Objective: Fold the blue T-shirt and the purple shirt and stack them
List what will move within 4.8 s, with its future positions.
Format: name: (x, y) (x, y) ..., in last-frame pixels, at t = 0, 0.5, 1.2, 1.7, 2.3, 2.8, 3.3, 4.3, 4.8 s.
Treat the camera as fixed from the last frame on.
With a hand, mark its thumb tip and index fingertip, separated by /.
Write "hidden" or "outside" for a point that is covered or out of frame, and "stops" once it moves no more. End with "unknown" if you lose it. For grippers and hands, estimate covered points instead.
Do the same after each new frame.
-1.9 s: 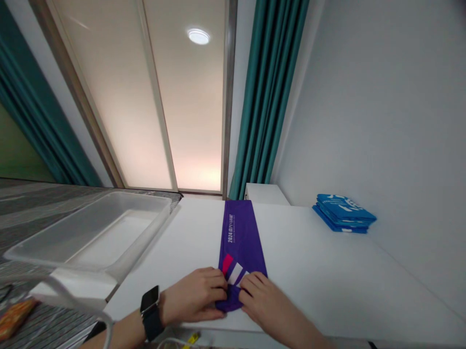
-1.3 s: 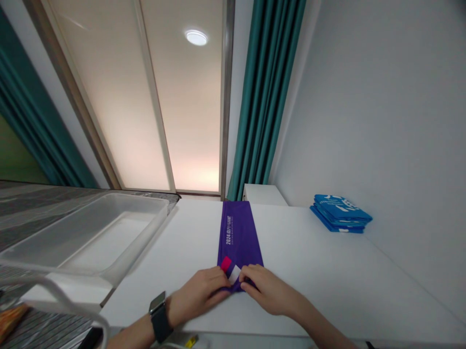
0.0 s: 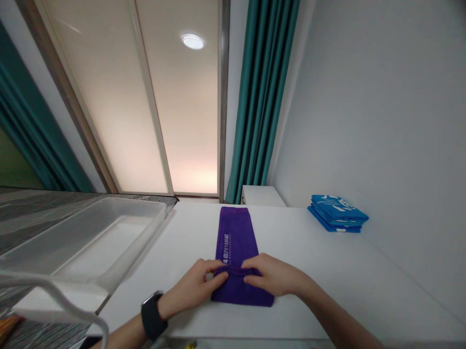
purple shirt: (240, 255) (238, 242) (234, 229) (233, 227) (235, 226) (235, 231) stops
left hand: (228, 274)/(230, 282) (224, 238)/(222, 241) (220, 235)/(221, 233) (219, 234)/(221, 234) (229, 259)/(234, 240) (226, 258)/(233, 240) (216, 241)/(222, 228) (225, 233)/(230, 223) (224, 221)/(226, 214)
right hand: (246, 281)/(242, 287) (237, 241)/(237, 243) (234, 233)/(235, 237) (234, 234)/(235, 235) (242, 230)/(242, 227) (229, 259)/(230, 241) (226, 264)/(230, 240) (229, 270)/(231, 245) unknown

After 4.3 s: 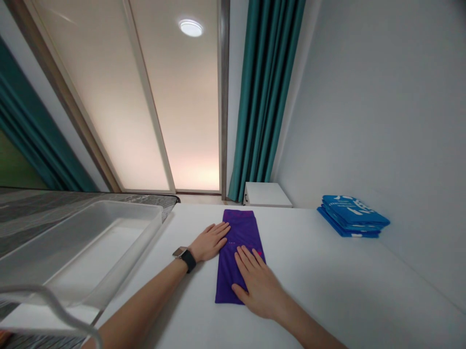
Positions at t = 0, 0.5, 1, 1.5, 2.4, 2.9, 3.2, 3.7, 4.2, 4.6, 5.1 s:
purple shirt: (241, 254) (241, 254) (241, 254) (241, 254) (242, 270) (243, 266) (243, 265) (241, 267) (234, 254) (238, 249) (239, 250)
left hand: (227, 240)/(233, 228) (226, 226)/(229, 218) (225, 225)/(227, 216) (228, 263)/(233, 239) (237, 321)/(239, 318) (241, 317)/(238, 313) (241, 309)/(241, 311) (209, 274)/(230, 259) (220, 290)/(223, 257) (222, 267)/(219, 248) (218, 258)/(218, 253)

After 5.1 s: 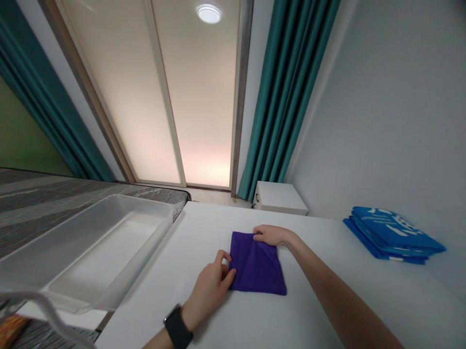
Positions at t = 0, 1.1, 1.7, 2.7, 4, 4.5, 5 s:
left hand: (232, 270)/(232, 264) (244, 231)/(245, 236) (242, 229)/(241, 236) (241, 229)/(238, 235) (248, 265)/(250, 245) (219, 235)/(223, 226) (223, 241)/(231, 233)
right hand: (254, 238)/(254, 242) (253, 233)/(255, 237) (257, 231)/(259, 234) (241, 260)/(245, 239) (255, 255)/(256, 237) (285, 230)/(275, 223) unknown

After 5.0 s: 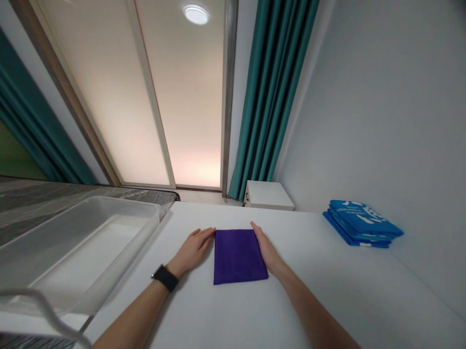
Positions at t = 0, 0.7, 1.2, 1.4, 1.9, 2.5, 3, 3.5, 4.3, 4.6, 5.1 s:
left hand: (210, 238)/(218, 231) (212, 234)/(217, 229) (225, 229)/(223, 234) (222, 228)/(222, 234) (224, 230)/(221, 234) (223, 230)/(220, 234) (222, 229)/(219, 234) (221, 229)/(219, 233) (221, 244)/(225, 231) (220, 251)/(223, 235) (222, 250)/(225, 234)

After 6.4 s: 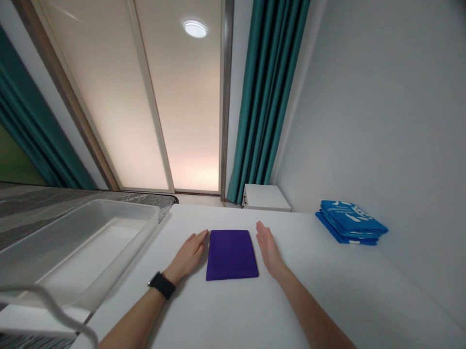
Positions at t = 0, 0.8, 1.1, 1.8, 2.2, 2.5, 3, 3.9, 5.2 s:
purple shirt: (232, 254) (232, 254) (232, 253) (231, 252) (230, 248) (231, 248) (228, 245) (237, 271) (256, 264)
left hand: (201, 244)/(210, 232) (235, 272)/(234, 270) (238, 281)/(236, 277) (236, 278)/(239, 275) (237, 273)/(236, 273) (234, 269)/(237, 270) (210, 278)/(220, 279) (232, 238)/(228, 241) (245, 234)/(239, 239)
right hand: (267, 229)/(259, 221) (257, 232)/(252, 224) (251, 241)/(245, 235) (246, 273)/(244, 275) (246, 265)/(244, 269) (243, 269)/(239, 265) (241, 256)/(240, 256) (246, 251)/(241, 241) (267, 247)/(265, 242)

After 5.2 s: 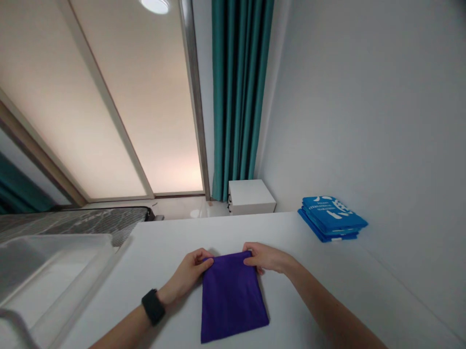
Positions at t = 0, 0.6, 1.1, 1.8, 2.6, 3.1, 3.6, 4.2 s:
purple shirt: (232, 296) (322, 305) (353, 287) (343, 208) (335, 208) (329, 209) (329, 206) (333, 206)
left hand: (217, 260)/(213, 264) (296, 267)/(292, 269) (332, 250)/(322, 251) (330, 191)/(323, 192) (317, 189)/(311, 191) (315, 194)/(312, 195) stops
right hand: (247, 266)/(245, 260) (326, 273)/(326, 270) (364, 263)/(363, 261) (352, 190)/(346, 189) (335, 189)/(332, 191) (340, 195)/(333, 192) (357, 209)/(349, 204) (368, 220)/(366, 213)

